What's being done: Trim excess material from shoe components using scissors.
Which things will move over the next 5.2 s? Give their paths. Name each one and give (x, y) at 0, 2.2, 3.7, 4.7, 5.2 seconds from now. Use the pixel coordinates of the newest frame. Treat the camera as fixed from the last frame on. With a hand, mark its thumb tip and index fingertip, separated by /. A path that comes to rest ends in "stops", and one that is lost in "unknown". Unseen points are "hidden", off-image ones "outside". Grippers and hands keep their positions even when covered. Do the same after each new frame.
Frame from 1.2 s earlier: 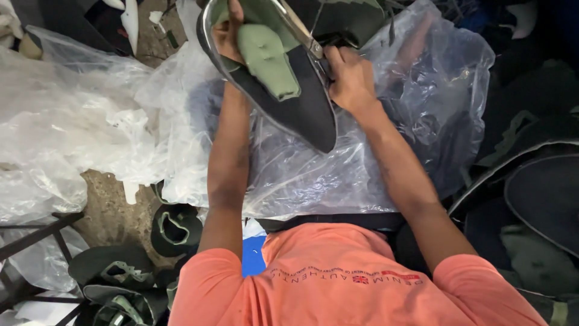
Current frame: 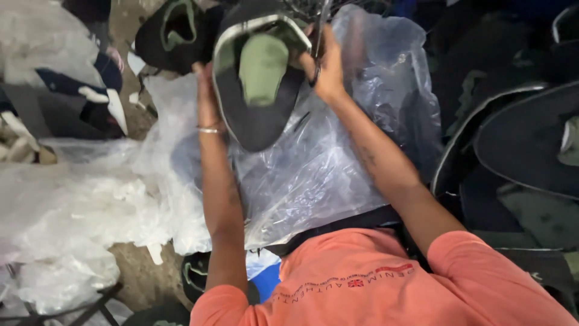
metal scissors with black handles: (320, 27) (297, 41) (305, 11) (324, 24) (320, 37)
black and green shoe upper: hidden (243, 62) (264, 32) (275, 57) (262, 78)
right hand: (294, 57)/(301, 40) (284, 61)/(287, 49) (292, 56)/(294, 18) (303, 47)/(310, 22) (298, 46)/(307, 20)

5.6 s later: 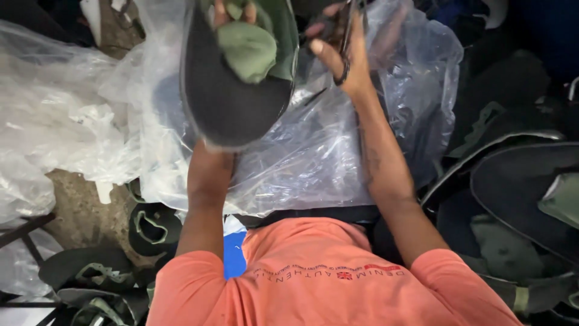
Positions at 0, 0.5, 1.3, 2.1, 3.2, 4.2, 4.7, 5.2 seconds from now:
metal scissors with black handles: (349, 23) (346, 17) (305, 34) (290, 40) (290, 36) (292, 40) (293, 37) (296, 34)
black and green shoe upper: (240, 63) (267, 65) (212, 42) (217, 37) (236, 50) (247, 49) (248, 50) (248, 57)
left hand: (268, 22)/(264, 15) (263, 16)/(261, 8) (190, 48)/(191, 39) (171, 40)/(173, 31) outside (222, 2)/outside (222, 13)/outside (254, 21)/outside
right hand: (315, 44)/(331, 13) (316, 48)/(334, 13) (307, 75)/(312, 29) (307, 69)/(299, 44) (298, 69)/(299, 30) (309, 69)/(303, 41) (301, 63)/(307, 48) (301, 63)/(307, 47)

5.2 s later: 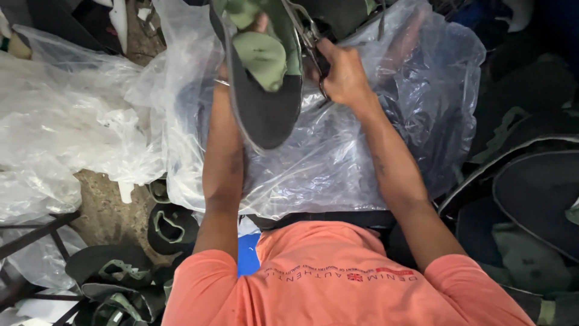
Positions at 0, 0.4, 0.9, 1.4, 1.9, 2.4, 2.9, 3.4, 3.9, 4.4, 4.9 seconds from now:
metal scissors with black handles: (308, 40) (310, 39) (339, 23) (304, 45) (307, 38) (305, 41) (303, 39) (304, 34) (310, 33) (306, 35) (301, 40)
black and green shoe upper: (262, 63) (263, 65) (270, 41) (227, 39) (259, 44) (251, 36) (250, 33) (258, 34) (256, 39) (251, 40) (227, 33)
left hand: (268, 30)/(254, 8) (277, 29)/(267, 15) (298, 49)/(289, 46) (246, 22)/(240, 5) (249, 38)/(239, 16) (215, 25)/(232, 5) (215, 22)/(236, 7) (229, 21)/(233, 2) (255, 24)/(251, 7) (244, 33)/(238, 14) (230, 16)/(238, 3)
right hand: (313, 69)/(319, 53) (309, 71)/(321, 51) (312, 51)/(320, 37) (304, 71)/(314, 37) (303, 68)/(319, 24) (301, 68)/(311, 35) (299, 69)/(311, 36) (302, 62)/(313, 32) (307, 63)/(315, 32) (301, 65)/(316, 32) (303, 61)/(309, 40)

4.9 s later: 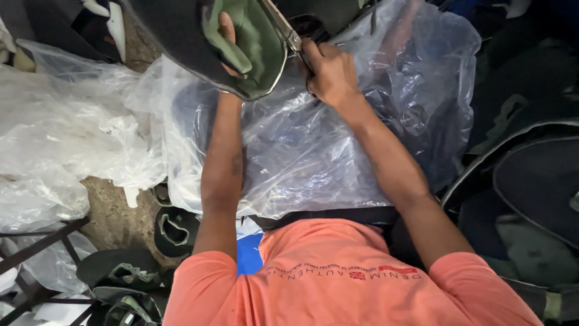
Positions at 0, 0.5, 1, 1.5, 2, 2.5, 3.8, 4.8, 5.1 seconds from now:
metal scissors with black handles: (294, 41) (306, 34) (323, 17) (329, 14) (335, 14) (347, 12) (393, 22) (364, 4) (367, 1)
black and green shoe upper: (222, 38) (239, 40) (251, 43) (262, 44) (268, 46) (279, 47) (300, 55) (267, 2) outside
left hand: (223, 22)/(231, 8) (259, 35)/(247, 11) (281, 38)/(252, 9) (290, 50)/(264, 15) (296, 62)/(269, 17) (279, 86)/(263, 50) (294, 93)/(297, 80) (259, 48)/(238, 8) (257, 57)/(231, 7)
right hand: (298, 62)/(302, 40) (306, 63)/(313, 31) (320, 45)/(332, 11) (327, 44)/(337, 9) (331, 43)/(343, 10) (339, 46)/(356, 1) (370, 10)/outside (335, 31)/(374, 8) (335, 30)/(372, 9)

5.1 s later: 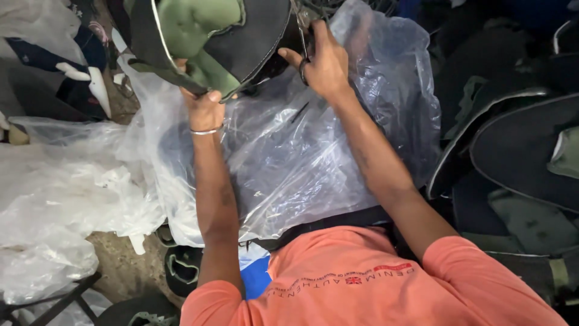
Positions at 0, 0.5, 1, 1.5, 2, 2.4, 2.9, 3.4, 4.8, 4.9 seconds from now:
metal scissors with black handles: (303, 20) (306, 24) (319, 27) (293, 35) (292, 38) (286, 49) (284, 49) (268, 49) (289, 26) (296, 28)
black and green shoe upper: (217, 38) (191, 46) (223, 60) (221, 61) (183, 53) (173, 42) (155, 22) outside stops
black and green shoe upper: hidden hidden hidden hidden hidden hidden hidden (241, 36) (230, 18) (239, 18)
left hand: (217, 93)/(184, 55) (164, 95)/(145, 61) (177, 90)/(165, 55) (188, 67)/(176, 60) (177, 73)/(172, 69) (341, 245)/(370, 234) (233, 86)/(223, 65) outside (235, 59)/(217, 52) (212, 42)/(203, 47)
right hand: (282, 52)/(310, 26) (291, 52)/(307, 32) (292, 48)/(301, 36) (280, 68)/(285, 44) (289, 64)/(301, 53) (283, 71)/(296, 61) (281, 74)/(294, 63) (279, 78)/(283, 61) (279, 57)/(291, 52) (282, 51)/(294, 49)

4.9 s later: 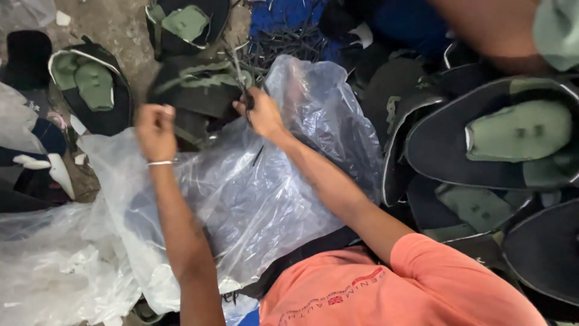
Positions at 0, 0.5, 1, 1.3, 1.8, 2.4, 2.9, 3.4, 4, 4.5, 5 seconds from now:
metal scissors with black handles: (242, 83) (259, 75) (271, 99) (266, 70) (270, 68) (236, 79) (228, 83) (232, 88) (212, 120) (218, 119) (218, 108)
black and green shoe upper: (185, 89) (167, 71) (141, 79) (141, 79) (141, 79) (141, 79) (141, 79) hidden hidden hidden hidden
black and green shoe upper: (213, 109) (212, 122) (213, 104) (204, 115) (224, 111) (111, 109) (205, 123) (175, 151) (179, 143) (194, 143) (186, 132)
left hand: (170, 109)/(163, 115) (164, 125)/(168, 118) (153, 123)/(172, 121) (152, 125)/(168, 130) (211, 136)/(195, 122) (149, 122)/(140, 114) (198, 124)/(181, 109) (143, 135)/(128, 123) (137, 125)/(123, 121) (158, 129)/(154, 117) (170, 126)/(167, 113)
right hand: (235, 104)/(245, 101) (247, 89)/(247, 81) (260, 89)/(249, 85) (257, 80)/(241, 74) (257, 83)/(247, 76) (237, 88)/(225, 88) (222, 118)/(222, 97) (233, 123)/(232, 95) (229, 135)/(223, 119) (234, 135)/(227, 117) (230, 128)/(228, 110)

